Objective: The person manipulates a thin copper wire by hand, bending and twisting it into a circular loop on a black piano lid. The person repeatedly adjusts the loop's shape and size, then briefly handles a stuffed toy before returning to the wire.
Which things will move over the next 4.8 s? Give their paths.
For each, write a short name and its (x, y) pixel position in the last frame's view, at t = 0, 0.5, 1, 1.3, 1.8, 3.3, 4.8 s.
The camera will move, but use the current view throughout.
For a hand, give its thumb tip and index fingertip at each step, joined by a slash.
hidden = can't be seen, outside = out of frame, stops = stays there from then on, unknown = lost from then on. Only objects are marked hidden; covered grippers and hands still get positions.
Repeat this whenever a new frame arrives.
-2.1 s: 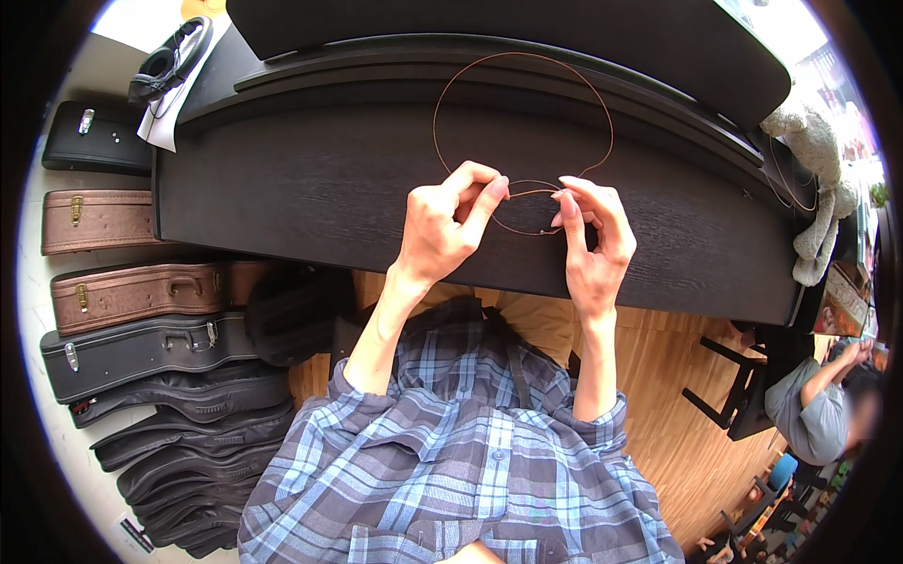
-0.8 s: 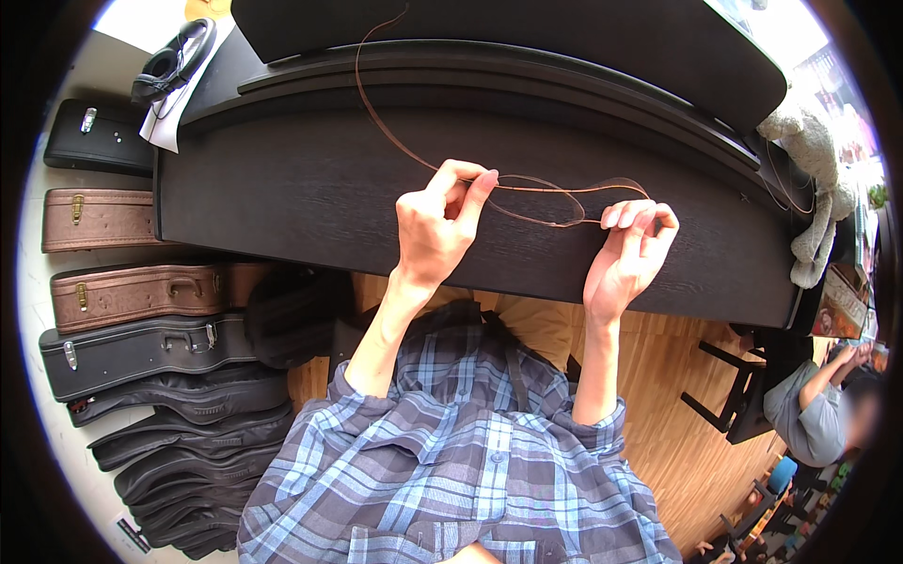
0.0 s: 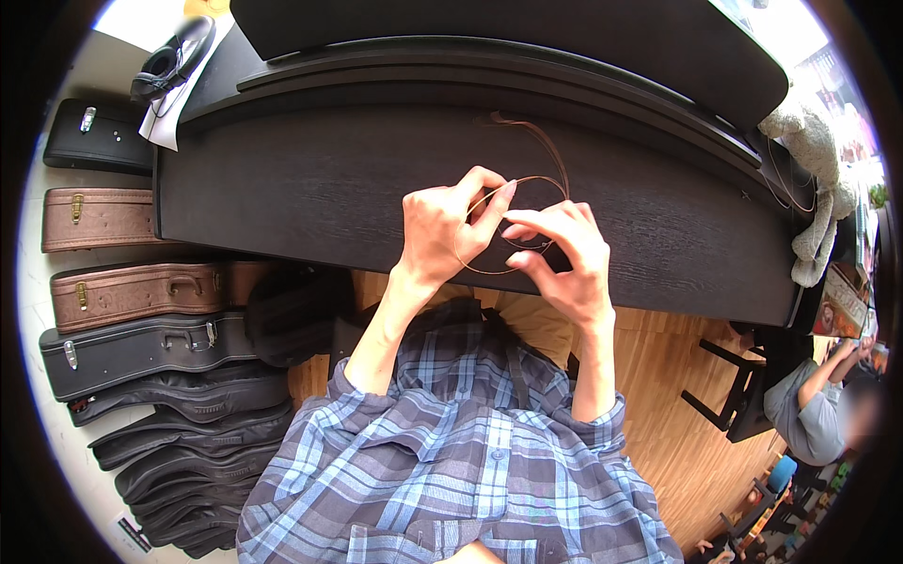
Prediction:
copper wire string: (522, 197) (528, 168) (585, 208) (553, 183) (515, 148) (541, 167) (534, 144)
left hand: (507, 187)/(492, 189) (506, 184)/(495, 186) (531, 223)/(522, 217) (521, 208)/(516, 204) (487, 168)/(483, 175) (502, 183)/(489, 161) (483, 164)/(497, 174)
right hand: (500, 262)/(508, 217) (506, 244)/(511, 233) (563, 223)/(574, 209) (552, 218)/(561, 210) (593, 191)/(628, 163) (584, 202)/(600, 207) (548, 212)/(547, 194)

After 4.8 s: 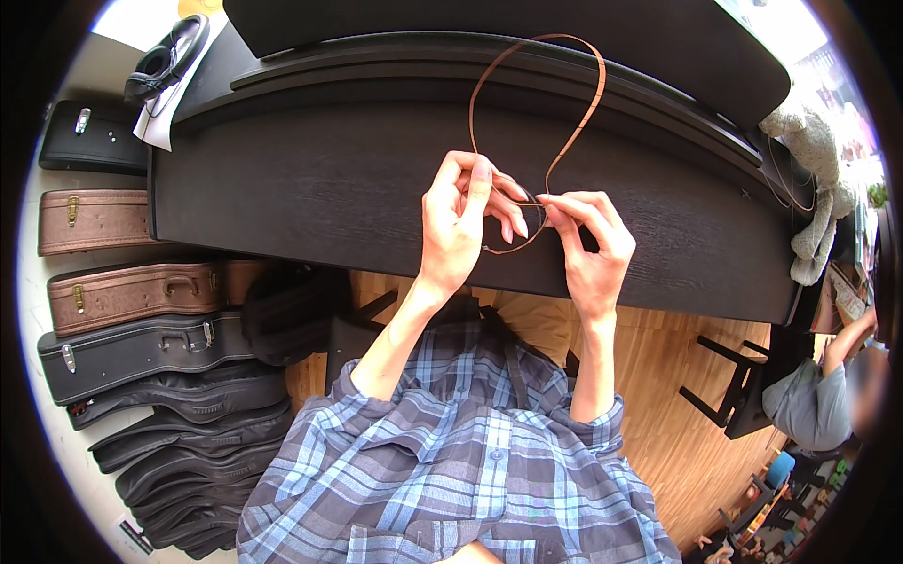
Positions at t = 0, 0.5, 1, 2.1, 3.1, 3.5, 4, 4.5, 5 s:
copper wire string: (533, 141) (524, 135) (528, 128) (535, 141) (620, 197) (614, 188) (621, 188) (616, 169) (610, 136)
left hand: (481, 162)/(495, 172) (468, 162)/(480, 167) (468, 159)/(479, 166) (489, 169)/(503, 172) (476, 165)/(481, 156) (561, 246)/(542, 211) (550, 231)/(546, 196) (521, 193)/(503, 167) (526, 208)/(479, 176)
right hand: (547, 210)/(546, 192) (550, 208)/(557, 188) (535, 217)/(544, 186) (547, 215)/(562, 200) (667, 222)/(649, 214) (656, 214)/(639, 200) (673, 226)/(656, 210) (617, 199)/(653, 180) (585, 203)/(609, 196)

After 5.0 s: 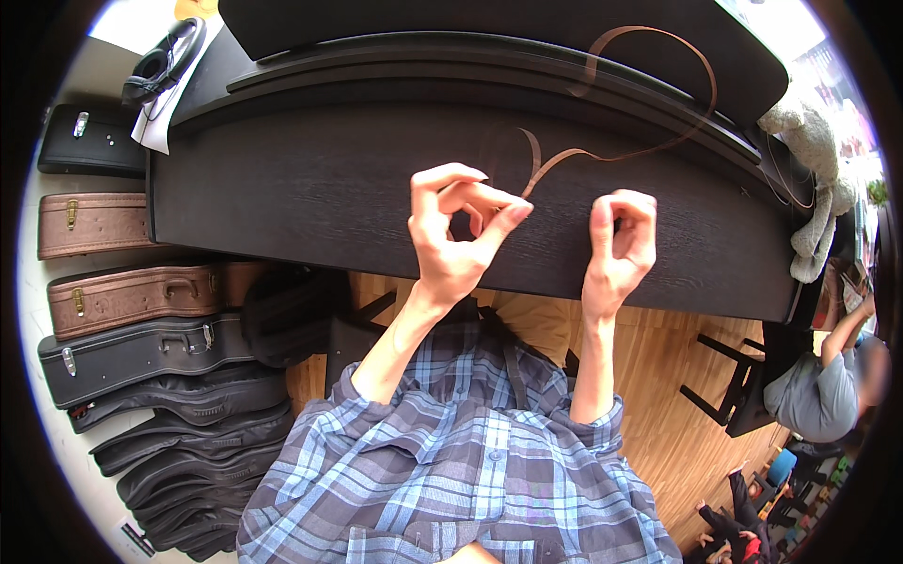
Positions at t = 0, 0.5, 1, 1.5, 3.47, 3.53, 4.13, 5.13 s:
copper wire string: (607, 134) (595, 194) (538, 183) (533, 196) (519, 197) (519, 204) (532, 202) (630, 241)
left hand: (523, 208)/(475, 176) (533, 206)/(519, 174) (525, 197)/(520, 195) (516, 191)/(504, 191) (469, 176)/(451, 172) (465, 180)/(448, 174) (487, 190)/(464, 182) (541, 220)/(540, 220)
right hand: (583, 202)/(607, 195) (557, 204)/(571, 178) (529, 222)/(545, 189) (528, 221)/(529, 196) (615, 200)/(628, 184) (617, 202)/(629, 186) (524, 227)/(535, 190) (746, 283)/(760, 260)

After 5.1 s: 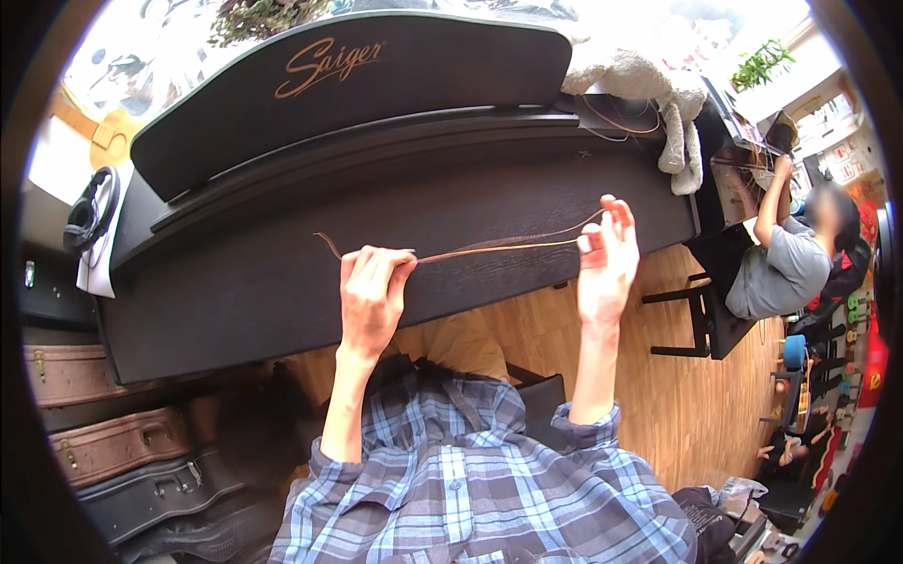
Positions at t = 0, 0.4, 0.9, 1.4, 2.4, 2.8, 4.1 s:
copper wire string: (487, 244) (510, 247) (528, 301) (550, 279) (558, 256) (521, 191) (664, 25)
gray stuffed toy: (649, 92) (649, 92) (649, 92) (649, 92) (649, 92) (649, 92) (633, 73)
left hand: (411, 261)/(408, 261) (416, 263)/(411, 265) (420, 263)/(416, 262) (358, 241)/(357, 242) (387, 263)/(383, 264) (500, 220)/(499, 229) (567, 10)/(571, 34)
right hand: (611, 222)/(616, 198) (656, 231)/(657, 213) (622, 241)/(628, 225) (630, 239)/(637, 223) (559, 253)/(551, 273) (540, 288)/(540, 292) (629, 112)/(637, 57)

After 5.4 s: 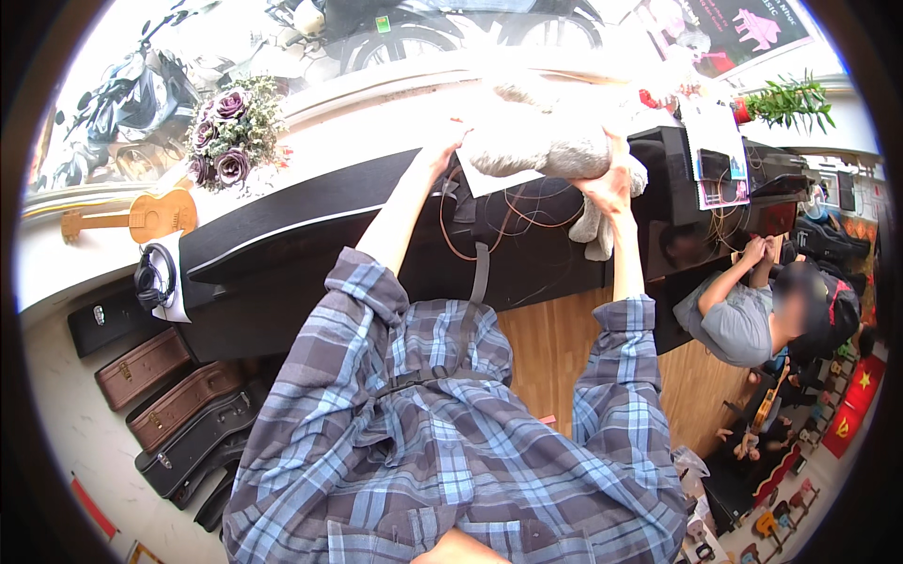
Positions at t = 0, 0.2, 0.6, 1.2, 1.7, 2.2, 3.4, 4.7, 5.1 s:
copper wire string: (466, 219) (459, 244) (464, 237) stops
gray stuffed toy: (557, 148) (551, 174) (551, 174) (551, 174) (551, 174) (550, 165) (563, 182) stops
thin silver coiled wire: (533, 289) (533, 289) (522, 287) (499, 288) (499, 299) (501, 243) (503, 249) (509, 239) (439, 275)
left hand: (463, 117)/(461, 118) (444, 118)/(439, 114) (410, 145)/(402, 136) (491, 305)/(485, 276) (485, 297)/(478, 295) (488, 242)/(482, 243) (441, 287)/(442, 277) (428, 305)/(428, 300) (425, 306)/(420, 285)
right hand: (564, 173)/(594, 124) (536, 199)/(546, 145) (512, 282)/(531, 267) (506, 280)/(513, 281) (530, 268)/(543, 260) (548, 183)/(565, 137) (499, 261)/(501, 248) (492, 250)/(500, 245) (440, 284)/(444, 282)

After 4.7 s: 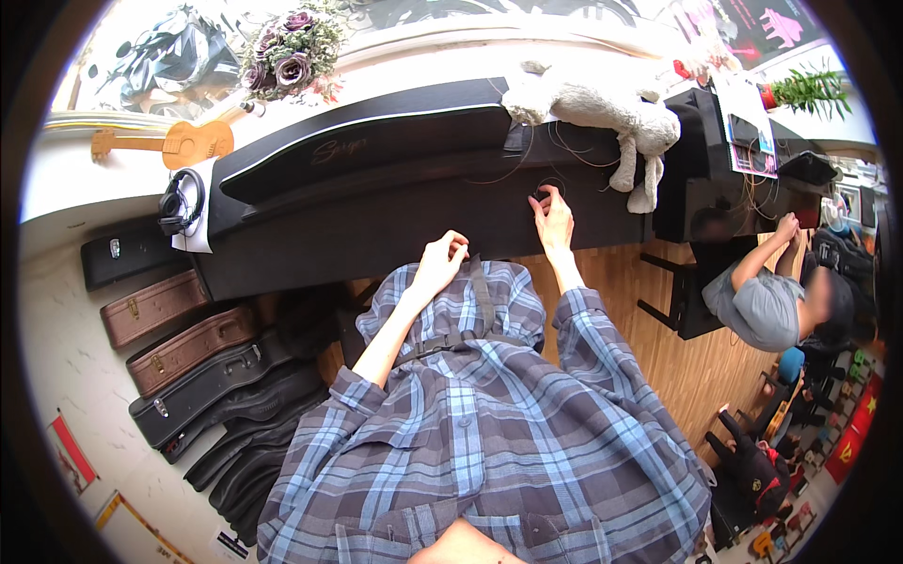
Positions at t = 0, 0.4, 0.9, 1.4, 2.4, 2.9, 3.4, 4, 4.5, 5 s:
thin silver coiled wire: (549, 189) (478, 215) (398, 229) (391, 232) (376, 213) (369, 208) (365, 212) (365, 216) (377, 217) (394, 216)
left hand: (464, 246)/(465, 242) (462, 245)/(459, 223) (396, 242)/(395, 236) (382, 245)/(377, 234) (390, 227)/(385, 220) (384, 222)/(380, 219) (381, 220)/(379, 216) (373, 223)/(373, 221) (381, 224)/(383, 224) (379, 224)/(383, 224)
right hand: (532, 199)/(540, 195) (479, 224)/(483, 223) (398, 243)/(398, 237) (389, 245)/(384, 240) (394, 222)/(387, 218) (391, 218)/(386, 212) (385, 221)/(379, 214) (383, 228)/(377, 221) (390, 224)/(387, 220) (391, 222)/(392, 218)

